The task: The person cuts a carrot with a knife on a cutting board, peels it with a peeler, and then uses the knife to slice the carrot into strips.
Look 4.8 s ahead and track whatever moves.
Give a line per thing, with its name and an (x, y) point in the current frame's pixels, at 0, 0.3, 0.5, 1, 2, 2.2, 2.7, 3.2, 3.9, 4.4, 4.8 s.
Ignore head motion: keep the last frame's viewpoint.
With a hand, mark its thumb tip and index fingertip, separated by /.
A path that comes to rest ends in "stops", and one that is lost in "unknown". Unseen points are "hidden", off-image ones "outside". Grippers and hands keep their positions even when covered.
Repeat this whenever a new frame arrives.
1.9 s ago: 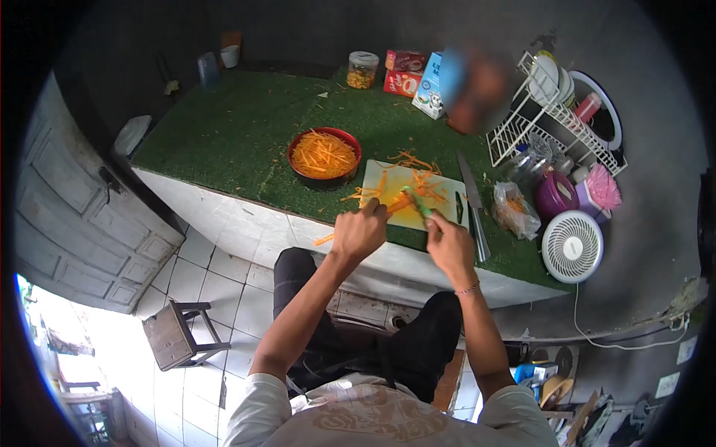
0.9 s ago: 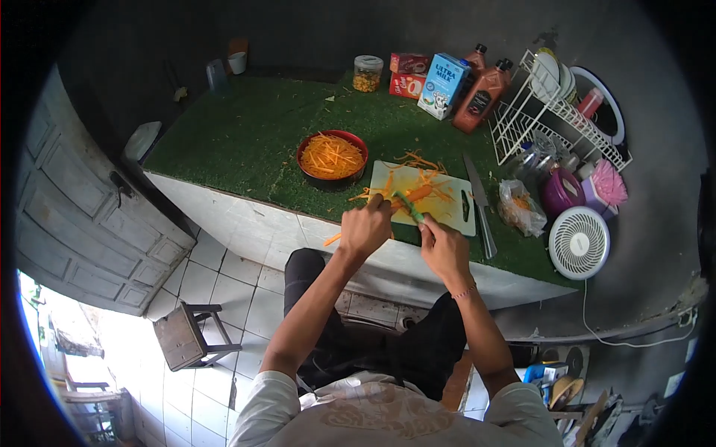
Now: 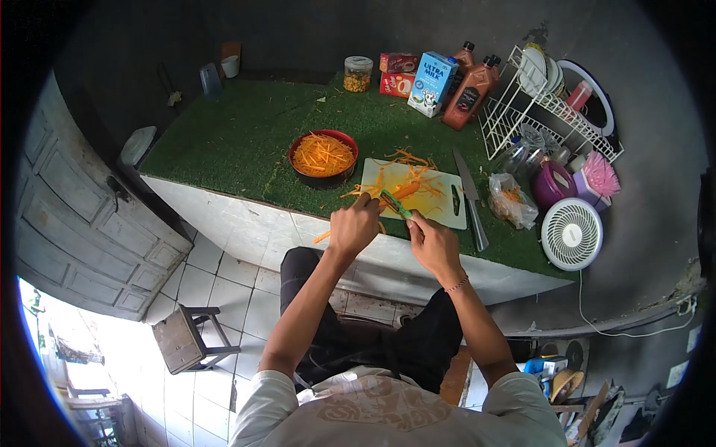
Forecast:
green vegetable peeler: (401, 208) (425, 194) (403, 205) (408, 201) (416, 188) (432, 182) (413, 197) (414, 195) (414, 196) (409, 196) (416, 191)
left hand: (380, 208)/(374, 207) (378, 208)/(371, 212) (379, 208)/(372, 209) (379, 207)/(371, 209) (379, 210)/(375, 210) (372, 210)/(366, 211) (375, 209)/(369, 210) (371, 209)/(365, 211) (380, 205)/(371, 198) (390, 195)/(386, 193) (387, 196)/(386, 190)
right hand: (412, 225)/(413, 214) (432, 212)/(435, 202) (414, 222)/(414, 211) (420, 216)/(421, 206) (428, 204)/(428, 200) (438, 198)/(437, 192) (423, 212)/(425, 202) (424, 212)/(424, 200) (423, 208)/(422, 198) (418, 211)/(419, 201) (424, 205)/(424, 199)

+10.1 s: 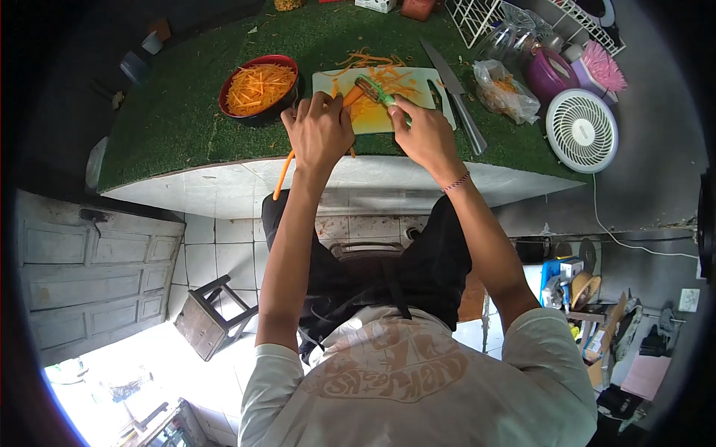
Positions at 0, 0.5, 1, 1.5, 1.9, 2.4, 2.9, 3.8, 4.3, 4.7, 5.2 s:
green vegetable peeler: (383, 96) (377, 100) (395, 82) (385, 88) (376, 92) (388, 83) (391, 85) (376, 85) (390, 82) (387, 83) (404, 78)
right hand: (394, 110)/(393, 102) (390, 114)/(390, 105) (405, 99)/(405, 94) (395, 107)/(395, 98) (386, 108)/(389, 98) (395, 95)/(397, 93) (400, 96)/(402, 92) (387, 99)/(389, 99) (393, 94)/(397, 100) (395, 95)/(398, 88) (411, 93)/(413, 87)

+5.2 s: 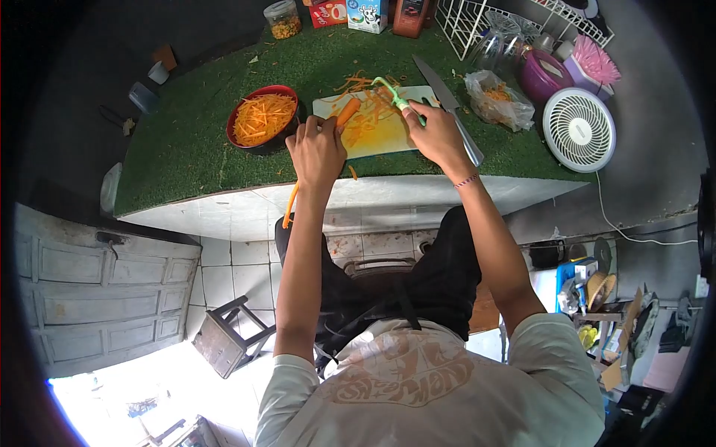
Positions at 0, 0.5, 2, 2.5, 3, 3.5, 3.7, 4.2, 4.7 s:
green vegetable peeler: (397, 99) (372, 117) (385, 106) (384, 111) (372, 117) (367, 117) (368, 116) (374, 109) (377, 111)
right hand: (405, 114)/(408, 107) (388, 128)/(384, 120) (393, 117)/(393, 116) (395, 123)/(393, 114) (383, 129)/(382, 120) (382, 129)/(381, 128) (381, 126)/(383, 127) (387, 122)/(386, 116) (386, 124)/(387, 122)

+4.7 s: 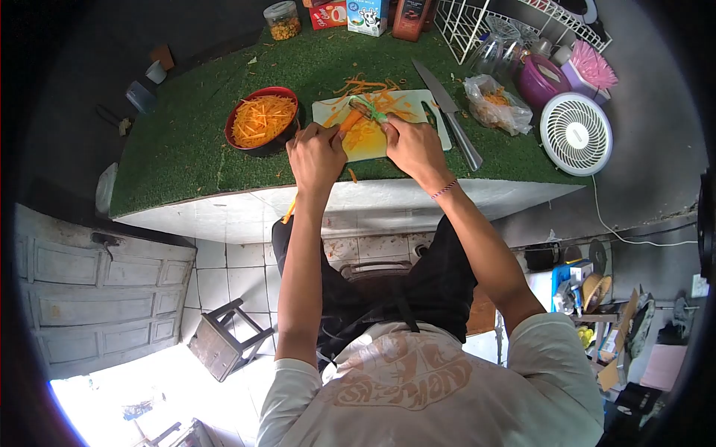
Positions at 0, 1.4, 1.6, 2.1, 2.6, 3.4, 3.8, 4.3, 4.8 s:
carrot: (349, 122) (352, 119) (353, 119) (354, 120) (352, 119) (353, 120) (353, 119) (353, 117) (363, 109)
green vegetable peeler: (377, 114) (388, 109) (389, 108) (393, 110) (382, 112) (382, 114) (401, 104) (403, 120) (410, 125)
left hand: (337, 134)/(334, 127) (340, 134)/(338, 128) (342, 134)/(339, 128) (342, 134)/(337, 129) (342, 134)/(336, 127) (342, 135)/(338, 128) (341, 135)/(337, 128) (341, 134)/(339, 121) (371, 107)/(364, 101)
right hand: (386, 127)/(387, 125) (395, 122)/(397, 125) (396, 119)/(397, 115) (403, 124)/(403, 125) (394, 127)/(394, 123) (395, 129)/(398, 124) (409, 114)/(410, 117) (410, 129)/(417, 126) (415, 131)/(410, 141)

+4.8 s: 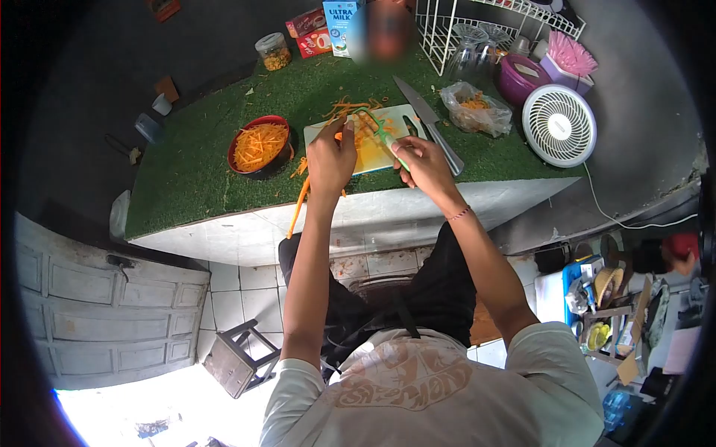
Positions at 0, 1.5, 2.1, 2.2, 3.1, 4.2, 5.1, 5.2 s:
carrot: (345, 130) (338, 138) (336, 135) (334, 131) (326, 107) (344, 96) (361, 147) (362, 147)
green vegetable peeler: (387, 139) (400, 145) (417, 125) (415, 124) (425, 142) stops
steel kitchen knife: (428, 118) (428, 118) (428, 118) (428, 118) (428, 118) (428, 118) (450, 124) (444, 127)
left hand: (351, 127)/(346, 122) (325, 150)/(321, 142) (324, 161)/(317, 149) (323, 158)/(315, 146) (315, 130)/(311, 120) (334, 113)/(336, 106) (359, 155)/(352, 148) (360, 155)/(353, 147)
right hand: (392, 143)/(390, 153) (409, 158)/(411, 146) (425, 139)/(430, 131) (422, 135)/(427, 124) (359, 130)/(359, 127) (365, 84)/(360, 90) (454, 136)/(460, 142) (454, 143)/(458, 153)

